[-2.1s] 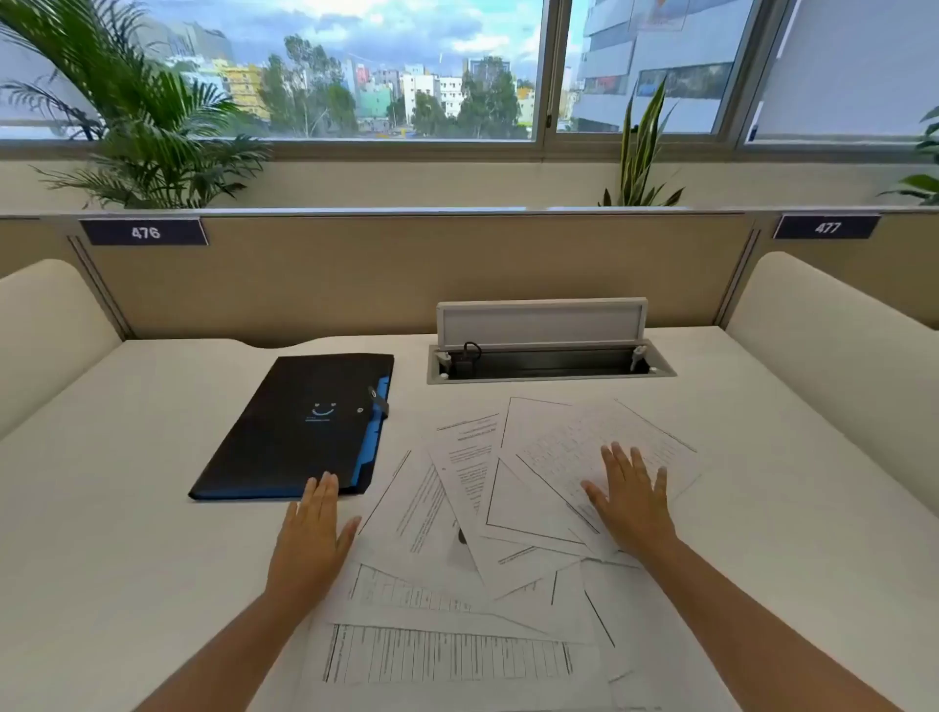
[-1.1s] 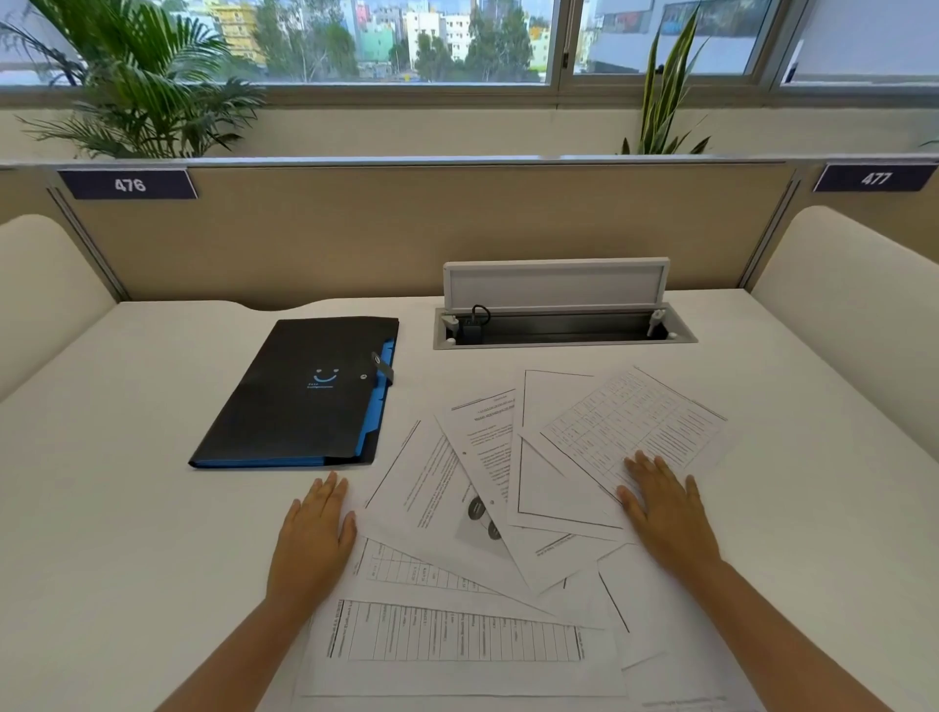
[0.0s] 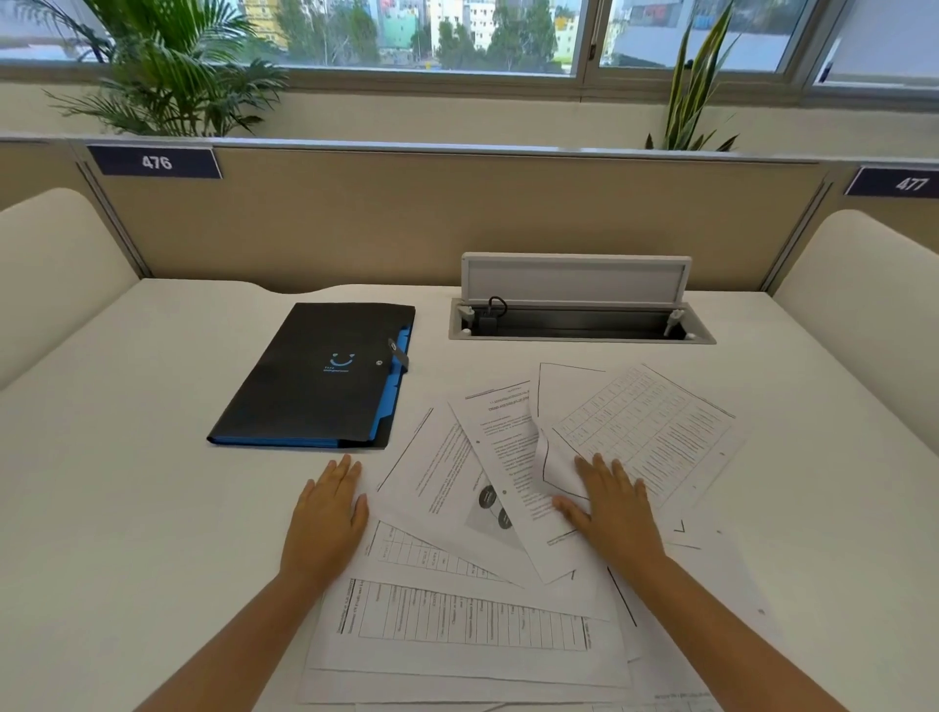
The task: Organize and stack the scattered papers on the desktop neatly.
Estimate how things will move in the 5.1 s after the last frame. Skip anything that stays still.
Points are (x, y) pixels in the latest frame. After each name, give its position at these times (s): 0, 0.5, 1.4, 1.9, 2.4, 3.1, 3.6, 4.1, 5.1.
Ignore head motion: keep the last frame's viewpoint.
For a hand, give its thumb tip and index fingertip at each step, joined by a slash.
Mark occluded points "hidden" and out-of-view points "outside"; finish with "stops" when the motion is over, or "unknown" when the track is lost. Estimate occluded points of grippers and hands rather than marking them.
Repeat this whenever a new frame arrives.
table sheet bunched with bordered sheet: (634, 437) (587, 440) (529, 481) (529, 447) (549, 401) (519, 424) (538, 401) (478, 447) (320, 527)
left hand: (363, 492)/(349, 457) (383, 469)/(369, 447) (455, 488)/(453, 500) (441, 464)/(450, 457) (446, 421)/(425, 358) (471, 382)/(382, 296) (462, 361)/(459, 343) (415, 424)/(429, 425) (234, 535)/(221, 533)
right hand: (555, 495)/(580, 452) (568, 503)/(557, 473) (518, 570)/(512, 524) (585, 492)/(594, 453) (603, 409)/(609, 398) (585, 385)/(590, 361) (595, 380)/(601, 354) (548, 498)/(572, 429) (531, 521)/(556, 460)

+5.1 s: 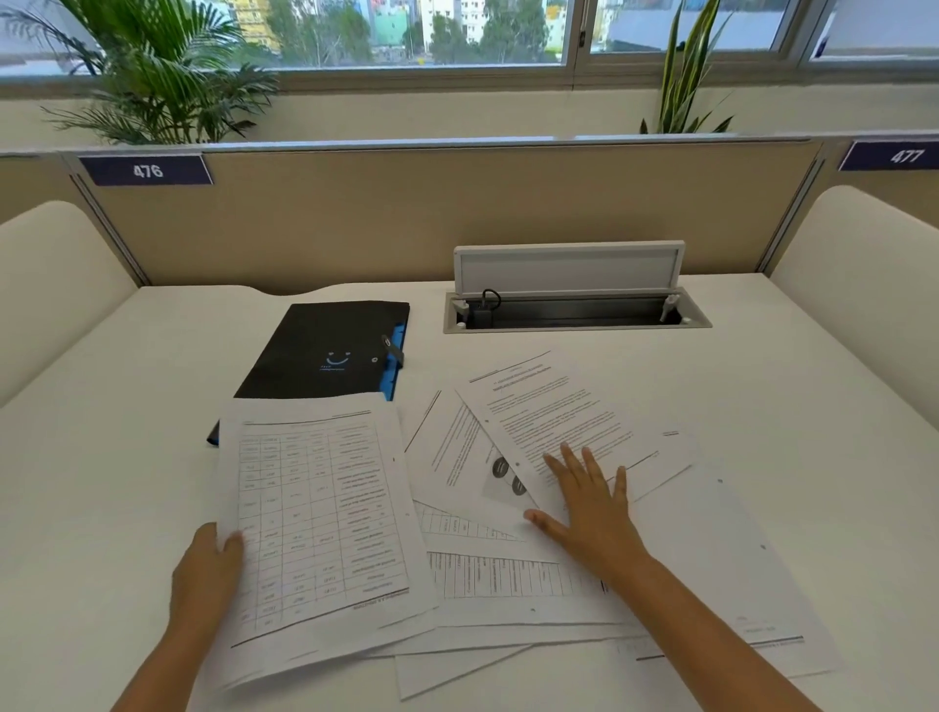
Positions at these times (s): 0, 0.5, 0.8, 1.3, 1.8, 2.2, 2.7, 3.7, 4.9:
table sheet bunched with bordered sheet: (318, 521) (303, 524) (307, 524) (309, 548) (288, 565) stops
bunch of printed text sheets: (565, 433) (565, 433) (565, 433) (565, 433) (564, 439) (561, 439) (561, 441) (512, 497) (493, 422)
left hand: (234, 532)/(222, 531) (232, 534)/(197, 522) (239, 543)/(196, 528) (254, 575)/(226, 557) (254, 583)/(227, 565) (252, 582)/(225, 564) (255, 582)/(225, 562) (440, 512)/(446, 484) (441, 471)/(442, 450)
right hand: (527, 508)/(551, 448) (522, 515)/(548, 455) (523, 517)/(558, 446) (517, 521)/(558, 453) (527, 509)/(553, 459) (515, 523)/(546, 453) (544, 507)/(542, 460) (464, 596)/(458, 555) (577, 451)/(584, 422)

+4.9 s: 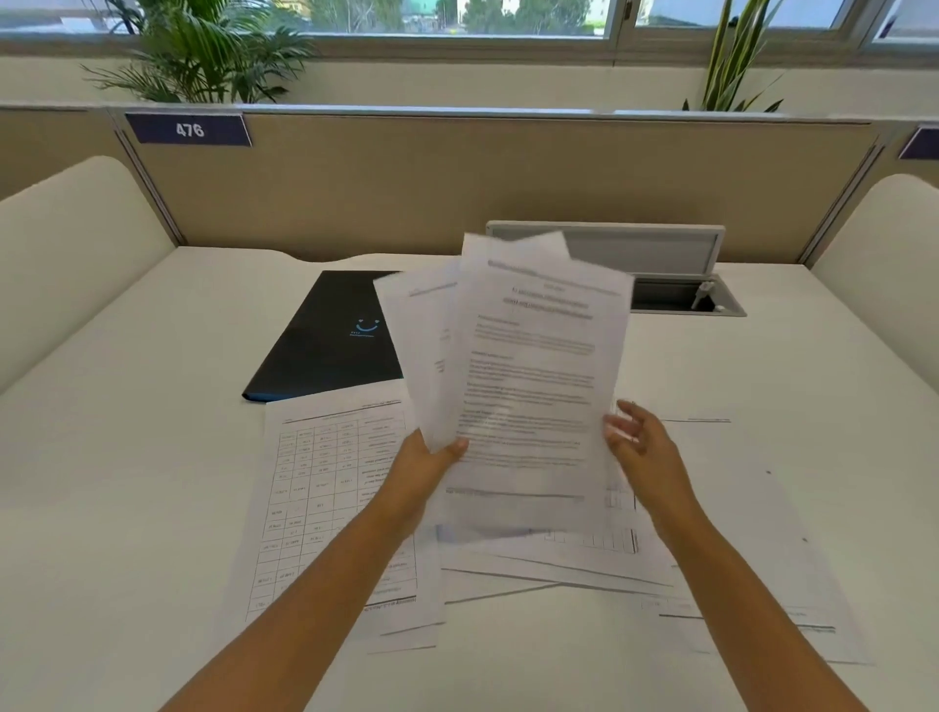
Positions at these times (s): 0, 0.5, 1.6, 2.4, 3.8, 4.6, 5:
bunch of printed text sheets: (528, 389) (547, 372) (456, 380) (352, 500) (349, 496) stops
bunch of sheets with printed tables: (580, 540) (580, 540) (580, 540) (580, 540) (580, 540) (586, 439) (583, 440)
left hand: (471, 436)/(473, 416) (471, 400)/(464, 372) (392, 417)/(386, 401) (276, 513)/(237, 508) (349, 509)/(337, 477) (336, 523)/(334, 501) (370, 516)/(376, 495)
right hand: (605, 426)/(614, 399) (617, 390)/(624, 364) (540, 432)/(543, 397) (423, 539)/(436, 472) (526, 498)/(548, 440) (549, 504)/(540, 449) (522, 502)/(539, 450)

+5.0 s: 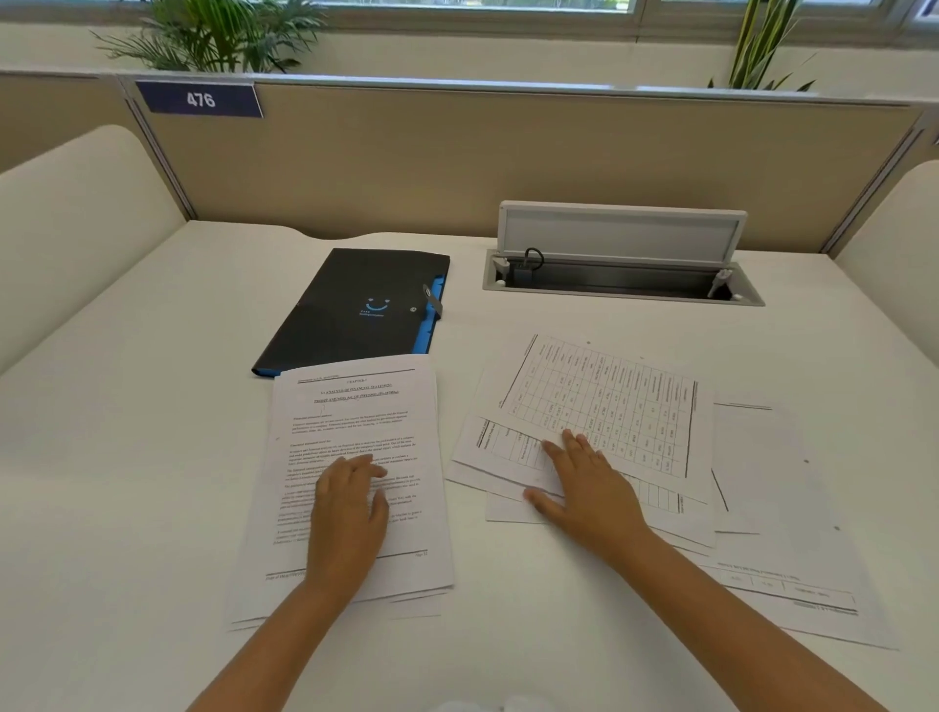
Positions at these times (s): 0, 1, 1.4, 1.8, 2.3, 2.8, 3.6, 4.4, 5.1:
bunch of sheets with printed tables: (599, 421) (591, 416) (592, 416) (588, 419) (584, 423) (594, 428) (625, 415) (581, 434) (607, 432)
left hand: (377, 493)/(383, 472) (430, 504)/(435, 483) (309, 480)/(262, 461) (325, 471)/(286, 453) (349, 464)/(329, 434) (465, 478)/(474, 461) (502, 499)/(510, 447) (499, 498)/(503, 446) (509, 451)/(502, 407)
right hand: (529, 485)/(547, 434) (531, 478)/(546, 437) (531, 479)/(546, 438) (530, 479)/(547, 438) (533, 479)/(535, 439) (525, 473)/(533, 432) (531, 484)/(537, 446) (533, 518)/(531, 478) (531, 528)/(517, 506)

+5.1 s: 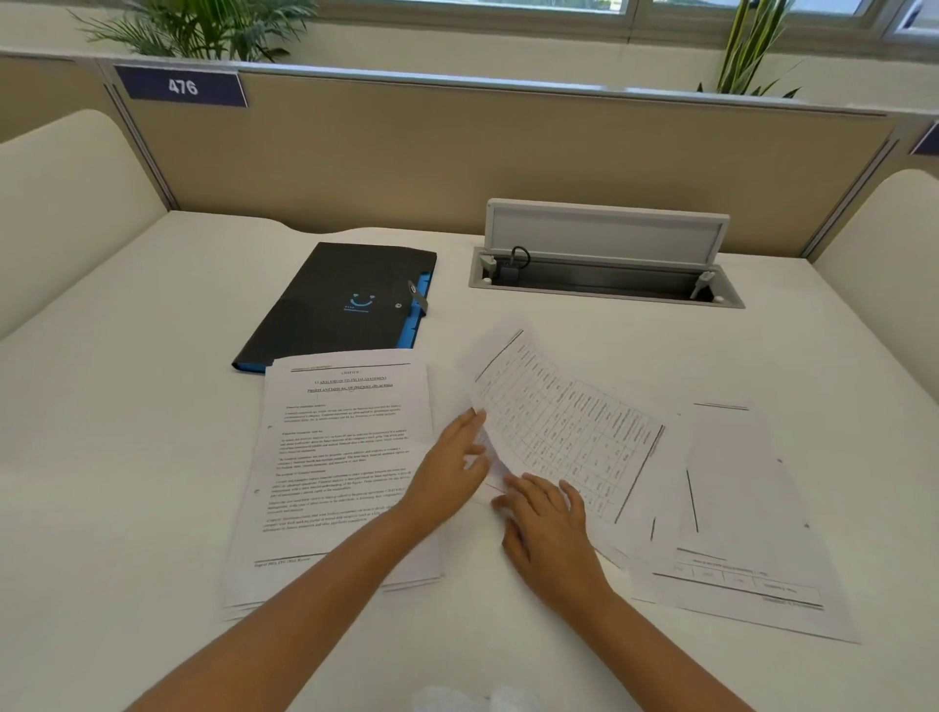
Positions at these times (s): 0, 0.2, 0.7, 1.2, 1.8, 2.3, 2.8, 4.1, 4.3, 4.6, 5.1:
bunch of sheets with printed tables: (565, 430) (531, 400) (522, 352) (516, 357) (522, 360) (445, 359) (346, 463) (332, 463) stops
sheet with four dark squares: hidden (638, 471) (638, 471) (638, 471) (638, 471) (638, 471) (638, 471) (573, 445) (568, 447) (572, 455) (578, 418)
left hand: (489, 449)/(483, 404) (473, 389)/(468, 355) (422, 314)/(439, 288) (425, 321)/(436, 283) (458, 397)/(477, 382) (379, 380)/(376, 355) (285, 475)/(247, 441) (344, 452)/(340, 427) (371, 453)/(370, 432) (371, 459)/(378, 444) (387, 454)/(393, 439)
right hand: (510, 525)/(497, 503) (513, 514)/(509, 495) (553, 463)/(585, 427) (601, 376)/(601, 341) (566, 417)/(572, 389) (524, 422)/(523, 397) (423, 500)/(442, 448) (517, 517)/(551, 439) (518, 514)/(547, 444) (522, 508)/(544, 457) (570, 443)/(577, 401)

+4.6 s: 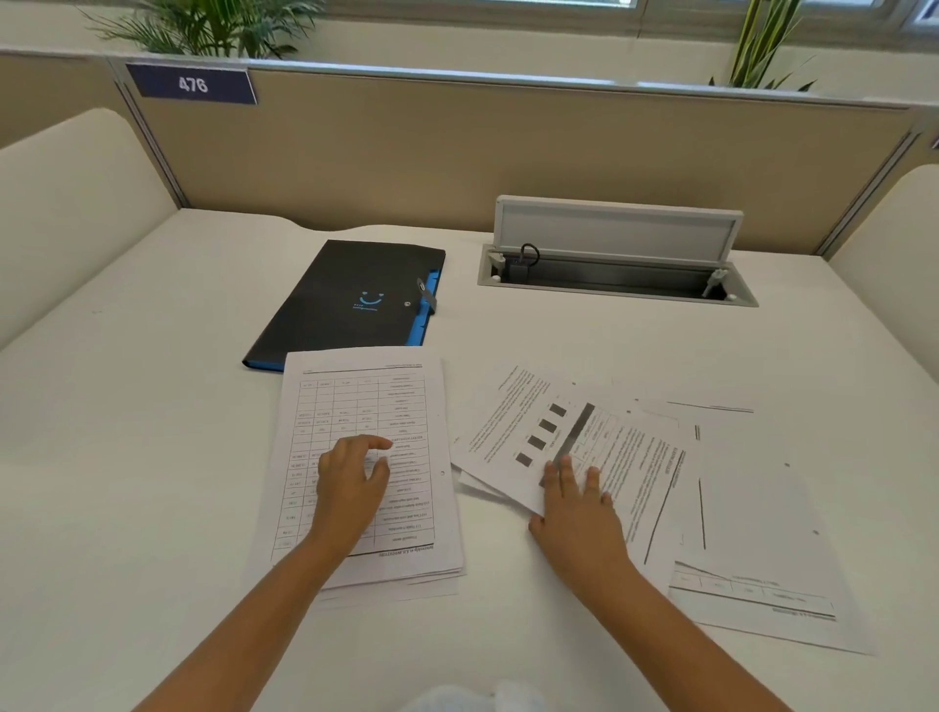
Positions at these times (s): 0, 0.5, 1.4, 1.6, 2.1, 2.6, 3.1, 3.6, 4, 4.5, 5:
sheet with four dark squares: (584, 455) (591, 422) (488, 474) (497, 468) (488, 473) (477, 479) (479, 471) (459, 501) (479, 503) hidden hidden
single sheet with printed table: hidden (551, 447) (551, 447) (622, 456) (623, 457) (624, 461) (707, 359) (534, 436) (490, 451) (561, 382) (575, 398)
left hand: (381, 457)/(388, 442) (397, 452)/(403, 437) (416, 478)/(430, 457) (423, 475)/(433, 455) (424, 475)/(434, 459) (423, 473)/(435, 460) (425, 472)/(436, 459) (430, 470)/(438, 460) (434, 471)/(442, 460) (464, 406)/(481, 387) (492, 435)/(499, 402)
right hand: (533, 508)/(555, 456) (582, 443)/(589, 401) (647, 466)/(721, 426) (648, 470)/(736, 435) (662, 455)/(727, 476) (692, 451)/(718, 475) (768, 425)/(773, 422) (611, 477)/(612, 462) (570, 517)/(569, 484) (634, 420)/(640, 382) (604, 442)/(613, 408)

